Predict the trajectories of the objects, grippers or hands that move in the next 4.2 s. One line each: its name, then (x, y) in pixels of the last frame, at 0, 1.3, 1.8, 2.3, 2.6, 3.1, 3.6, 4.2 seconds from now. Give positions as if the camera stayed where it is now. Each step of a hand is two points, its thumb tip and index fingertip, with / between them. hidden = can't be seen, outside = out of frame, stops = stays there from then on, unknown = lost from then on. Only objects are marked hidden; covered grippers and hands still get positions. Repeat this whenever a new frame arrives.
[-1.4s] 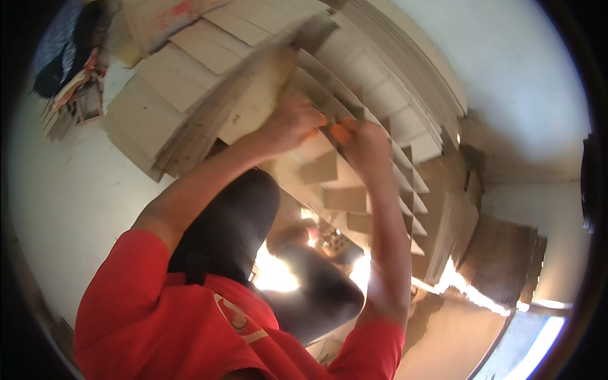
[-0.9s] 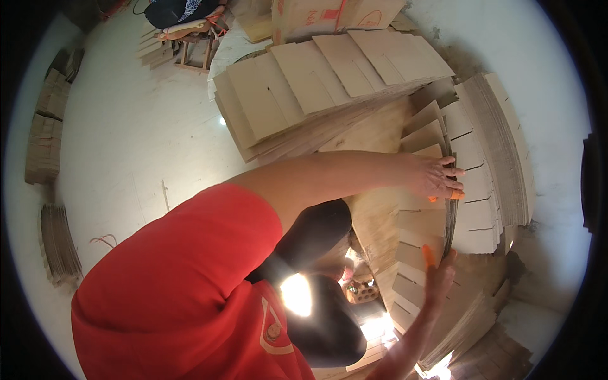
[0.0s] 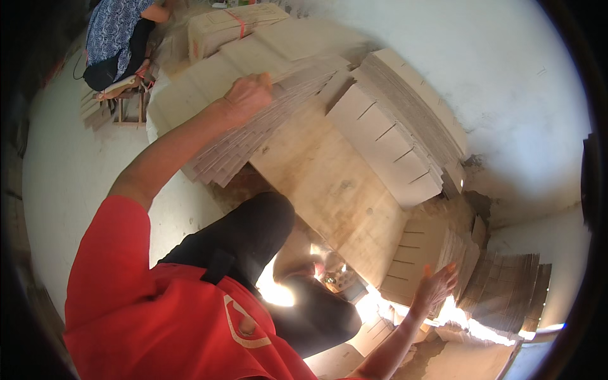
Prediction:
assembled cardboard divider grid: (252, 74) (304, 92) stops
short slotted cardboard sheet: (416, 261) (471, 208) (468, 199) (465, 200) (460, 197) (452, 195) (444, 194) (435, 196)
long slotted cardboard strip: (385, 147) (385, 147) (385, 147) (383, 149) (380, 148) (373, 154) (378, 169) (380, 183)
left hand: (253, 100)/(262, 92) (403, 165)/(412, 154) (407, 161)/(409, 161) (408, 162)/(413, 162) (400, 164)/(403, 164) (395, 174)/(394, 174) (400, 197)/(397, 196) (394, 211)/(394, 210)
right hand: (433, 268)/(455, 265) (447, 249)/(471, 250) (444, 232)/(469, 234) (441, 232)/(467, 233) (437, 231)/(463, 230) (432, 230)/(458, 225) (427, 231)/(451, 222) (420, 227)/(437, 225)

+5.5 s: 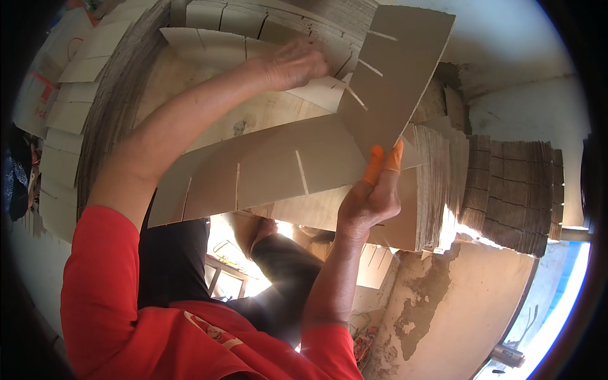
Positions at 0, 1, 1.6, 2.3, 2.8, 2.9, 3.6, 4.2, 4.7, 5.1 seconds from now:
short slotted cardboard sheet: (394, 82) (376, 96) (370, 88) (384, 91) (383, 101) (383, 103) (383, 109) (378, 105) (370, 107) (365, 112)
long slotted cardboard strip: (271, 166) (268, 180) (268, 181) (270, 188) (271, 184) (271, 185) (268, 181) (267, 189) (264, 188) (260, 194)
long slotted cardboard strip: (258, 62) (269, 132) (272, 147) (271, 150) (275, 152) (276, 154) (275, 162) (268, 164) (267, 158) (263, 163)
long slotted cardboard strip: hidden (276, 58) (276, 58) (264, 59) (275, 86) (277, 89) (290, 139) (276, 130) (274, 131) (271, 139)
long slotted cardboard strip: hidden hidden hidden hidden (273, 40) (273, 40) (273, 40) (265, 53) (268, 57) (268, 68)
left hand: (307, 68)/(318, 70) (326, 142)/(325, 143) (314, 57)/(321, 39) (311, 59)/(316, 60) (326, 84)/(330, 82) (324, 87)/(328, 86) (341, 71)/(341, 43) (316, 45)/(323, 43) (328, 58)/(331, 59) (323, 65)/(330, 66)
right hand: (378, 154)/(396, 144) (361, 164)/(393, 145) (359, 168)/(373, 142) (369, 168)/(384, 145) (366, 169)/(380, 149) (368, 169)/(381, 151) (363, 170)/(374, 157) (359, 174)/(370, 151) stops

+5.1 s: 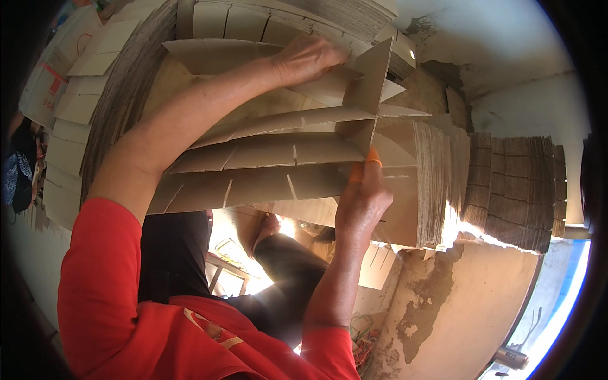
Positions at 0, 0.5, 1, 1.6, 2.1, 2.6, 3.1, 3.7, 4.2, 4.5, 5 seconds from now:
short slotted cardboard sheet: (364, 104) (364, 107) (349, 123) (346, 133) (347, 147) stops
long slotted cardboard strip: (261, 185) (259, 190) (256, 196) (252, 187) (251, 183) (254, 173) stops
long slotted cardboard strip: (264, 153) (262, 161) (257, 170) (253, 166) (255, 156) (262, 145) (256, 147) (246, 144) (189, 150) stops
long slotted cardboard strip: (271, 123) (269, 136) (262, 147) (259, 148) (257, 147) (226, 104) stops
long slotted cardboard strip: (271, 65) (268, 74) (262, 81) (263, 96) (264, 99) (264, 83) (223, 85) stops
short slotted cardboard sheet: hidden hidden (400, 192) (400, 192) (400, 192) (400, 192) (406, 173) (462, 144) (368, 119) (363, 115) (339, 116)
left hand: (324, 62)/(331, 62) (321, 68)/(327, 68) (314, 82)/(315, 81) (315, 93)/(311, 77) (234, 109)/(234, 100) (222, 88)/(218, 83) (227, 128)/(230, 112) (230, 119)/(222, 115) (251, 176)/(257, 148) (252, 163)/(256, 160) (252, 164)/(248, 165)
right hand: (358, 168)/(370, 147) (362, 175)/(373, 152) (359, 178)/(360, 164) (364, 180)/(362, 178) (361, 216)/(368, 193) (403, 211)/(417, 202) (418, 203)/(429, 207) (476, 201)/(484, 190) (418, 170)/(434, 140) (410, 162)/(431, 131) (387, 163)/(403, 131)

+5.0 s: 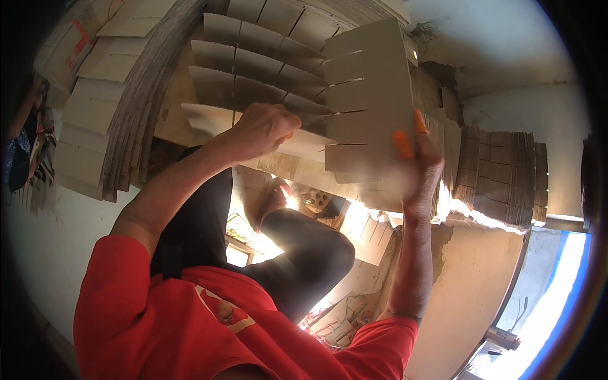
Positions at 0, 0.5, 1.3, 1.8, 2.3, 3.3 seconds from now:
long slotted cardboard strip: (283, 142) (280, 139) (288, 136) (273, 133) stops
short slotted cardboard sheet: (369, 97) (342, 98) (325, 117) (325, 117) hidden hidden
short slotted cardboard sheet: hidden hidden (401, 160) (438, 107) (341, 82) (329, 72)
left hand: (285, 132)/(284, 133) (284, 128)/(292, 125) (267, 129)/(278, 107) (257, 125)/(261, 113) (265, 123)/(268, 116) (269, 122)/(273, 116)
right hand: (401, 136)/(413, 113) (360, 135)/(376, 93) (408, 184)/(421, 180) (454, 154)/(465, 144) (379, 110)/(403, 79) (362, 98)/(373, 76)

